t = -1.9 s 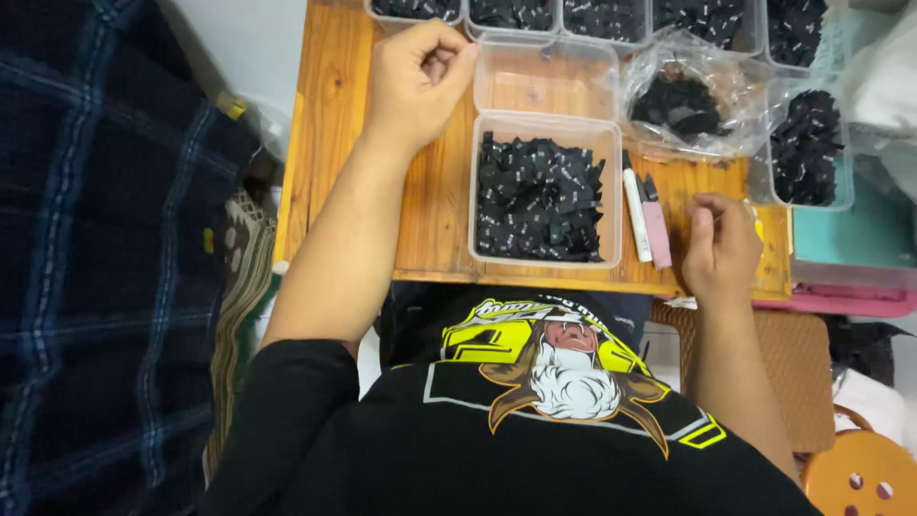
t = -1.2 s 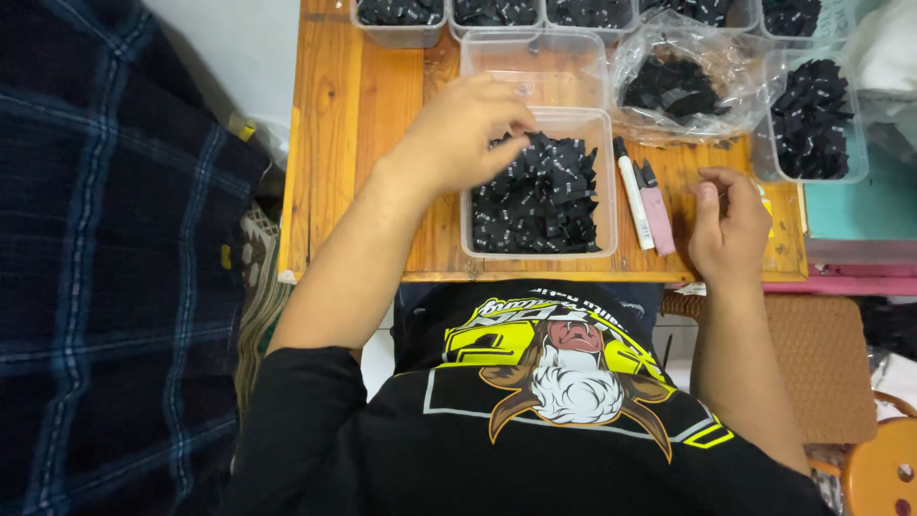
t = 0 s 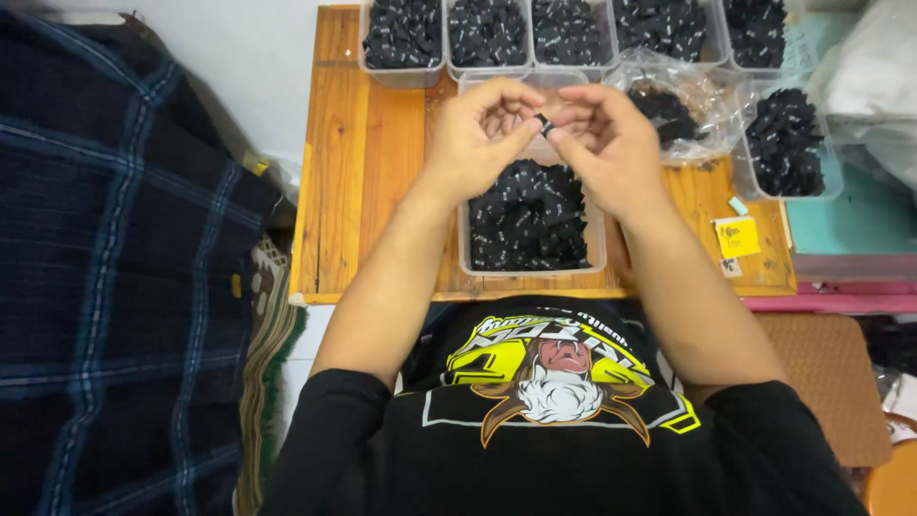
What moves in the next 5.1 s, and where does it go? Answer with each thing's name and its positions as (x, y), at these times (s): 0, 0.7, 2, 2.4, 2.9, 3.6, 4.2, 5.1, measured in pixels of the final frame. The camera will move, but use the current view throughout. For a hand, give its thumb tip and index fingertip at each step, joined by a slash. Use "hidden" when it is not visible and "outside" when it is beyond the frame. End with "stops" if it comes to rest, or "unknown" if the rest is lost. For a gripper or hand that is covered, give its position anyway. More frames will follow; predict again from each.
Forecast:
yellow paper note: (736, 236) (736, 236) (736, 236) (736, 236) (736, 236) (736, 236) (736, 236) (761, 234)
small black fabric label: (543, 123) (533, 125) (536, 123) (536, 114) (520, 99) (513, 160) hidden hidden
left hand: (538, 125)/(542, 106) (524, 121)/(532, 114) (523, 123)/(526, 118) (527, 115)/(528, 108) (509, 97)/(520, 91) (515, 175)/(528, 157) (535, 173)/(547, 167) (525, 165)/(534, 163)
right hand: (552, 135)/(560, 97) (545, 135)/(541, 113) (543, 124)/(539, 131) (544, 126)/(544, 110) (552, 147)/(549, 132) (530, 177)/(529, 163) (577, 144)/(587, 140) (739, 235)/(750, 224)

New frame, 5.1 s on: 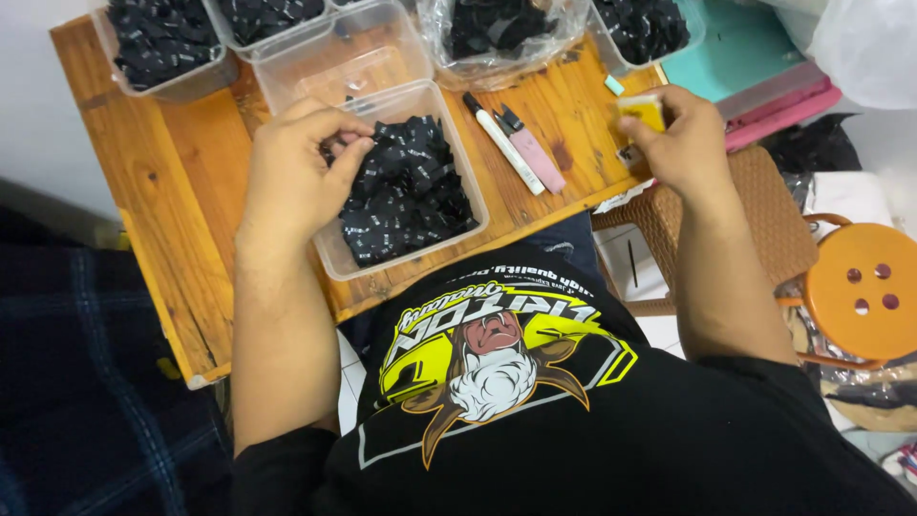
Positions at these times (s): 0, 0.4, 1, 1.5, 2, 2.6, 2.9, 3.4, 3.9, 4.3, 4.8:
yellow paper note: (640, 113) (746, 150) (690, 164) hidden hidden hidden hidden hidden hidden hidden hidden
small black fabric label: hidden hidden hidden (358, 120) (348, 112) (350, 115) (328, 99) hidden hidden hidden hidden
left hand: (365, 140)/(372, 135) (368, 138)/(367, 132) (357, 140)/(365, 131) (349, 125)/(353, 124) (340, 131)/(338, 112) (340, 122)/(343, 114) (318, 105)/(318, 89) (316, 94)/(316, 61) (359, 144)/(357, 117) (351, 137)/(355, 125) (352, 138)/(349, 115)
right hand: (621, 121)/(628, 106) (726, 142)/(736, 134) (670, 171)/(673, 142) (504, 85)/(489, 76) (358, 108)/(363, 115) (348, 124)/(353, 126) (363, 128)/(355, 98) (382, 160)/(381, 139) (376, 133)/(382, 129) (371, 135)/(363, 116) (371, 126)/(358, 91)

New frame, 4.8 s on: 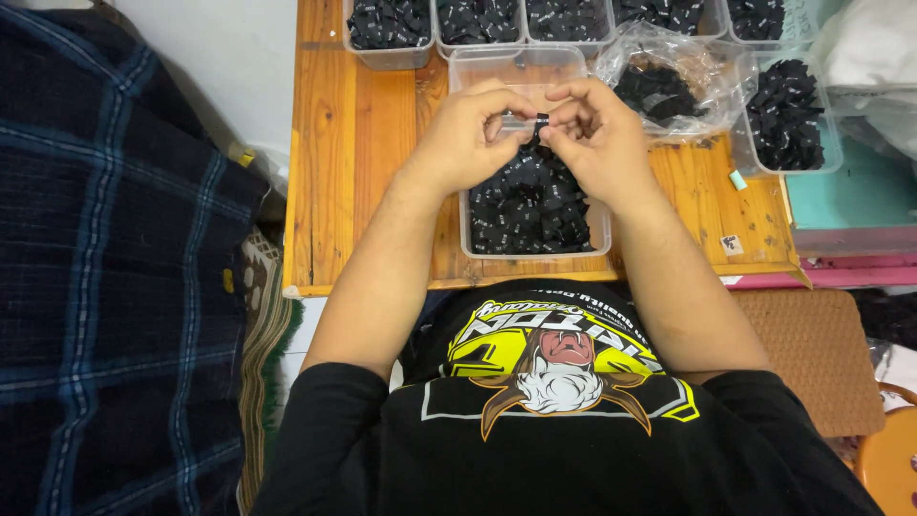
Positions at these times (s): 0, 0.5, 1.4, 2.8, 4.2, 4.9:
small black fabric label: (542, 119) (532, 131) (514, 102) hidden hidden hidden
small black fabric label: hidden hidden hidden (540, 127) (515, 93) (509, 108)
left hand: (527, 136)/(535, 116) (530, 131)/(529, 128) (513, 101)/(508, 96) (533, 152)/(541, 117) (508, 102)/(526, 81) (515, 117)/(529, 98)
right hand: (542, 133)/(550, 100) (532, 143)/(538, 97) (531, 146)/(531, 122) (540, 136)/(548, 110) (525, 175)/(526, 154) (536, 147)/(535, 142)

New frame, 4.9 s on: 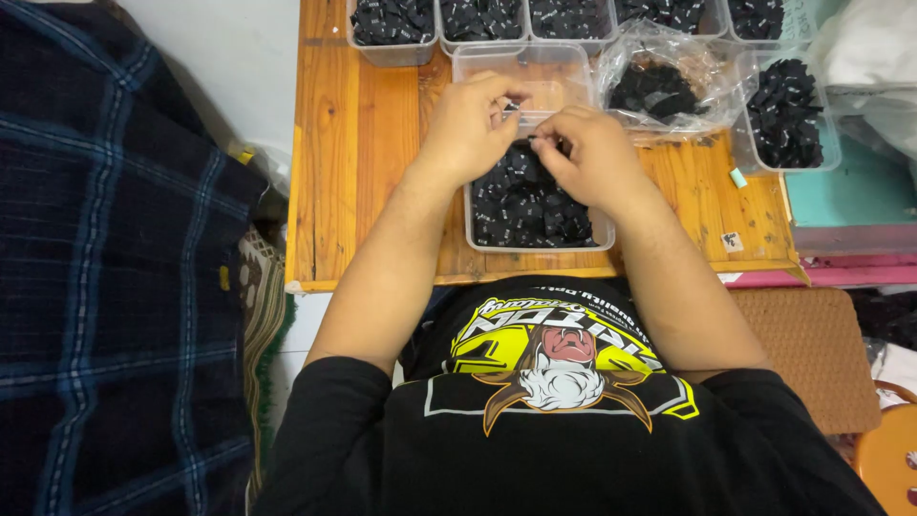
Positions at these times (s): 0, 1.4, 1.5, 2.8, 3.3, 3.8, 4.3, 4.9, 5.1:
small black fabric label: hidden hidden hidden hidden hidden (526, 145) (529, 142) (525, 132) (526, 104)
left hand: (518, 115)/(532, 96) (516, 112)/(526, 105) (516, 115)/(529, 113) (510, 99)/(531, 74) (506, 120)/(539, 106) (517, 148)/(528, 144) (518, 143)/(524, 145) (522, 133)/(521, 128) (519, 109)/(521, 104)
right hand: (538, 145)/(537, 140) (527, 181)/(530, 157) (528, 155)/(530, 147) (530, 151)/(532, 144) (530, 172)/(523, 148) (527, 156)/(530, 145) (532, 155)/(535, 146) (532, 163)/(534, 155) (523, 171)/(530, 156)

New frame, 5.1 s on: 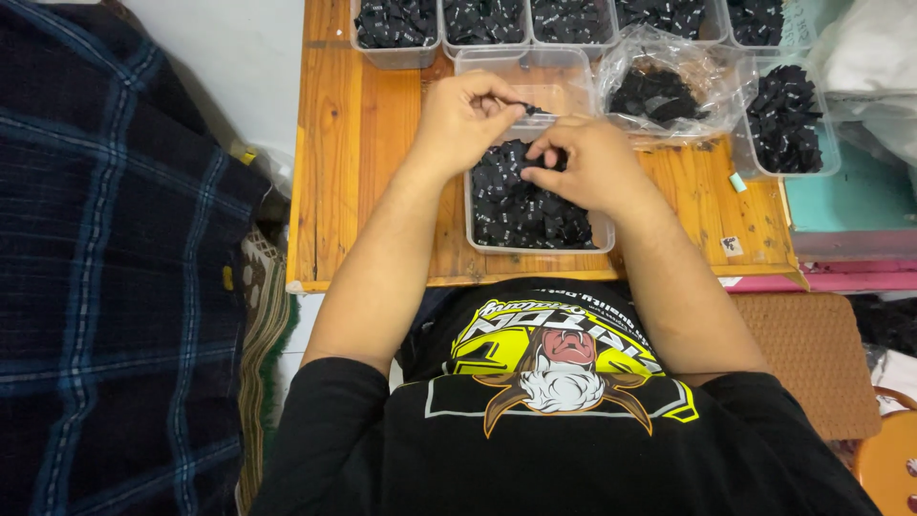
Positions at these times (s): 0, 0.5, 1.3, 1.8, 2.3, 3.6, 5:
small black fabric label: (527, 107) (523, 78) hidden hidden hidden hidden hidden
small black fabric label: hidden hidden (538, 137) (535, 135) (538, 137) (527, 88) hidden
left hand: (521, 112)/(522, 108) (521, 84)/(520, 95) (537, 153)/(537, 135) (527, 135)/(527, 134) (528, 137)/(533, 134) (521, 96)/(520, 96) (530, 152)/(525, 141)
right hand: (524, 174)/(531, 159) (515, 183)/(524, 162) (540, 147)/(544, 144) (547, 153)/(556, 152) (546, 154)/(552, 152) (522, 179)/(538, 176) (533, 174)/(540, 150)

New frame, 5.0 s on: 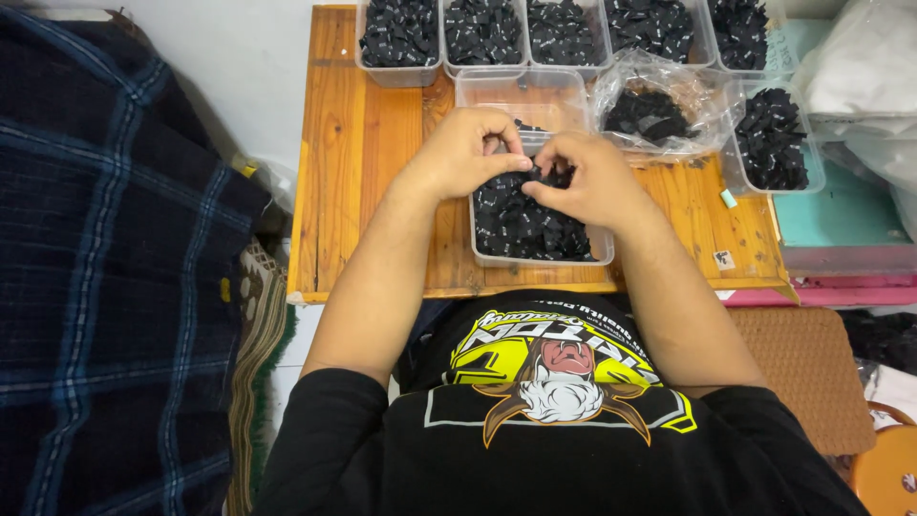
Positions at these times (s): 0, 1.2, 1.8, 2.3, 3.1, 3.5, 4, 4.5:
small black fabric label: hidden (530, 163) (529, 167) (531, 173) (518, 116) (521, 118) (530, 128) (525, 136)
left hand: (529, 167)/(523, 157) (524, 170)/(530, 157) (523, 175)/(530, 160) (526, 183)/(534, 175) (512, 121)/(515, 116) (514, 125)/(517, 119) (523, 132)/(524, 128) (523, 147)/(528, 129)
right hand: (531, 189)/(538, 166) (535, 171)/(535, 163) (537, 166)/(539, 157) (531, 184)/(532, 172) (527, 158)/(530, 95) (525, 165)/(540, 161) (532, 168)/(545, 159) (530, 145)/(530, 134)

